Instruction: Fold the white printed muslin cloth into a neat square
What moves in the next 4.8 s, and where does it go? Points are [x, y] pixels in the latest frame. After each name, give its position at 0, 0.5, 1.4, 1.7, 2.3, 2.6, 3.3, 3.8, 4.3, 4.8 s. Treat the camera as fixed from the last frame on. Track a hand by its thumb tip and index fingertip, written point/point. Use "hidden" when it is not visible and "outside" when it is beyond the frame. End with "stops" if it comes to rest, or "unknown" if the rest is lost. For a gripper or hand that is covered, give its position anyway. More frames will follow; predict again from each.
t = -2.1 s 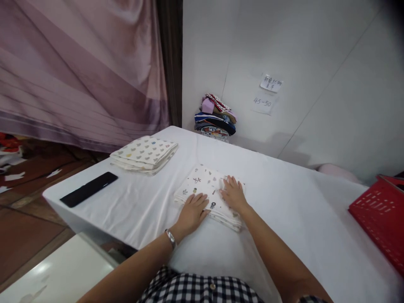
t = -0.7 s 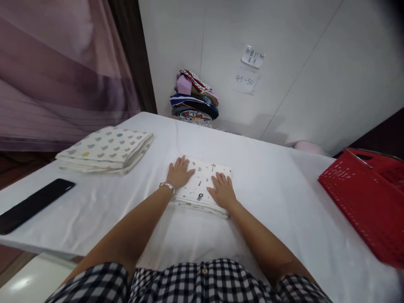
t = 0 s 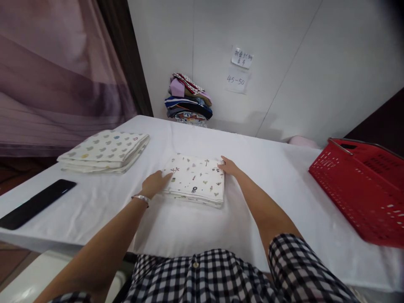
white printed muslin cloth: [194, 178] [208, 169] stops
left hand: [172, 173]/[164, 176] [188, 153]/[184, 149] [204, 200]/[204, 202] [206, 202]/[206, 203] [206, 202]/[205, 204] [206, 202]/[206, 204] [204, 203]/[206, 204] [199, 195]/[201, 198] [196, 181]/[195, 186] [196, 180]/[194, 185]
right hand: [219, 166]/[220, 157] [232, 168]/[236, 164] [213, 196]/[210, 192] [212, 197]/[207, 194] [212, 196]/[207, 195] [210, 201]/[206, 197] [209, 201]/[206, 198] [209, 200]/[206, 197] [207, 202]/[203, 198] [207, 202]/[202, 200]

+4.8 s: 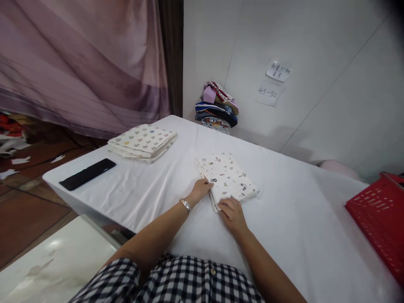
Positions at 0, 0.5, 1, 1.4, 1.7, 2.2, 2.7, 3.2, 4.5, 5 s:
left hand: [213, 185]/[210, 189] [212, 175]/[207, 179] [208, 176]/[205, 179] [204, 171]/[203, 175] [206, 167]/[203, 172] [202, 166]/[200, 167] [200, 164]/[199, 167] [201, 162]/[198, 166] [195, 176]/[199, 174] [198, 178]/[200, 173]
right hand: [221, 209]/[216, 206] [221, 209]/[216, 205] [222, 210]/[216, 206] [221, 211]/[216, 205] [221, 210]/[216, 205] [222, 210]/[216, 205] [222, 211]/[216, 205] [219, 211]/[215, 204] [252, 209]/[245, 203] [254, 211]/[248, 204]

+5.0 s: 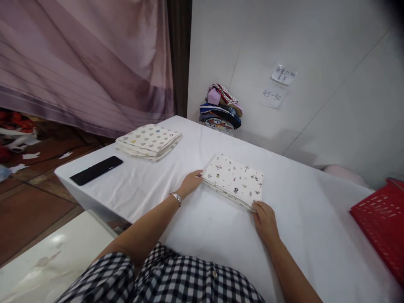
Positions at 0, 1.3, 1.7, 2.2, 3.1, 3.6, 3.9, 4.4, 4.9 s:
white printed muslin cloth: [233, 178] [238, 183] [235, 183] [230, 182] [220, 178] stops
left hand: [202, 177]/[204, 173] [214, 181]/[209, 180] [212, 183]/[211, 179] [205, 179]/[203, 172] [221, 183]/[222, 175] [225, 190]/[227, 183] [245, 195]/[241, 193] [243, 197]/[241, 196] [242, 197]/[240, 198]
right hand: [257, 212]/[251, 205] [234, 206]/[233, 193] [231, 208]/[229, 196] [234, 207]/[234, 194] [252, 185]/[250, 186] [251, 185]/[250, 188] stops

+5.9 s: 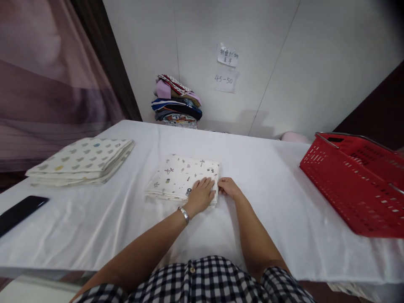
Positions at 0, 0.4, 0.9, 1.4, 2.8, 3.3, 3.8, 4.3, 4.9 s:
white printed muslin cloth: [186, 177] [186, 177] [187, 178] [187, 178] [186, 179] [188, 178] [194, 178] stops
left hand: [214, 191]/[215, 181] [214, 191]/[215, 183] [212, 196]/[214, 186] [196, 199]/[199, 190] [161, 195]/[167, 193] [158, 200]/[165, 191] [172, 211]/[178, 204] [168, 211]/[171, 203] [165, 212]/[168, 205]
right hand: [217, 185]/[217, 186] [215, 188]/[217, 190] [219, 189]/[218, 189] [207, 207]/[204, 195] [195, 200]/[193, 201] [203, 205]/[196, 199] [222, 193]/[214, 188] [183, 203]/[179, 202] [175, 210]/[170, 205]

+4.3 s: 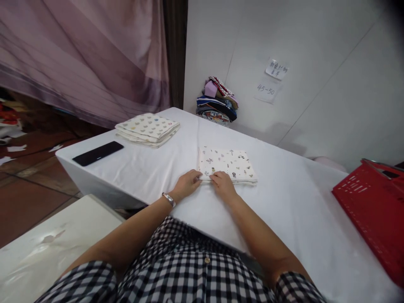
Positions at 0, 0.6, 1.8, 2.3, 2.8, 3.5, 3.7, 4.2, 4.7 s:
white printed muslin cloth: [226, 164] [226, 164] [228, 172] [227, 172] [226, 171] [224, 167] stops
left hand: [200, 181]/[203, 176] [198, 181]/[201, 177] [193, 169]/[196, 162] [194, 161]/[200, 159] [193, 161]/[196, 158] [221, 182]/[222, 173] [227, 193]/[230, 182] [226, 193]/[230, 183] unknown
right hand: [212, 180]/[209, 178] [204, 183]/[202, 178] [222, 202]/[217, 194] [216, 201]/[211, 193] [214, 201]/[210, 192] [226, 189]/[222, 183] [236, 177]/[234, 170] [264, 171]/[261, 173] [258, 169]/[258, 174]

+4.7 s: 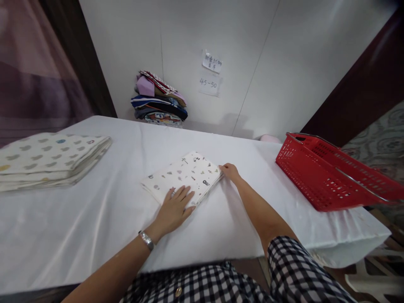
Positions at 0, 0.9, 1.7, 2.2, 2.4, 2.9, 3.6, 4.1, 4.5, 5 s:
white printed muslin cloth: [184, 178] [186, 179] [192, 177] [197, 180] [196, 179] [196, 180] [202, 185] stops
right hand: [220, 167]/[221, 171] [220, 171]/[219, 173] [219, 164]/[220, 164] [201, 162]/[201, 153] [195, 164]/[199, 156] [196, 164]/[199, 158] [207, 174]/[209, 165] [197, 169]/[202, 162] [201, 168]/[207, 161] [205, 166]/[210, 160]

